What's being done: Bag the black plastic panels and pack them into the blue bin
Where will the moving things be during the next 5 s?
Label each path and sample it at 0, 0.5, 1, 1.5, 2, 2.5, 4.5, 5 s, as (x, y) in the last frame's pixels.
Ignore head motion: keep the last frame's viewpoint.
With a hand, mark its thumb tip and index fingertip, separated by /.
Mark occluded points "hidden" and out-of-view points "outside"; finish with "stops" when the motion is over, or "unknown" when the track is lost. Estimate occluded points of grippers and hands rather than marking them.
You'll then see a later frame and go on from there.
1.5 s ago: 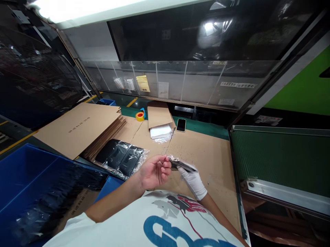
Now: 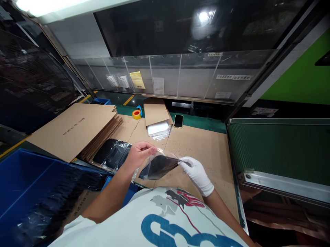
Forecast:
black plastic panel in clear bag: (160, 167) (176, 170) (174, 169) (174, 169) (174, 167) (174, 167) (147, 163) (143, 167)
left hand: (157, 148)/(156, 151) (177, 162)/(175, 161) (174, 153)/(175, 156) (174, 150)/(174, 157) (158, 155)/(164, 144) (163, 150)/(162, 150) (139, 169)/(141, 177) (132, 175)/(133, 181)
right hand: (179, 161)/(178, 163) (180, 160)/(177, 160) (179, 161)/(176, 163) (178, 162)/(176, 162) (188, 159)/(187, 159) (189, 158)/(188, 159) (151, 173)/(151, 174) (146, 180)/(145, 180)

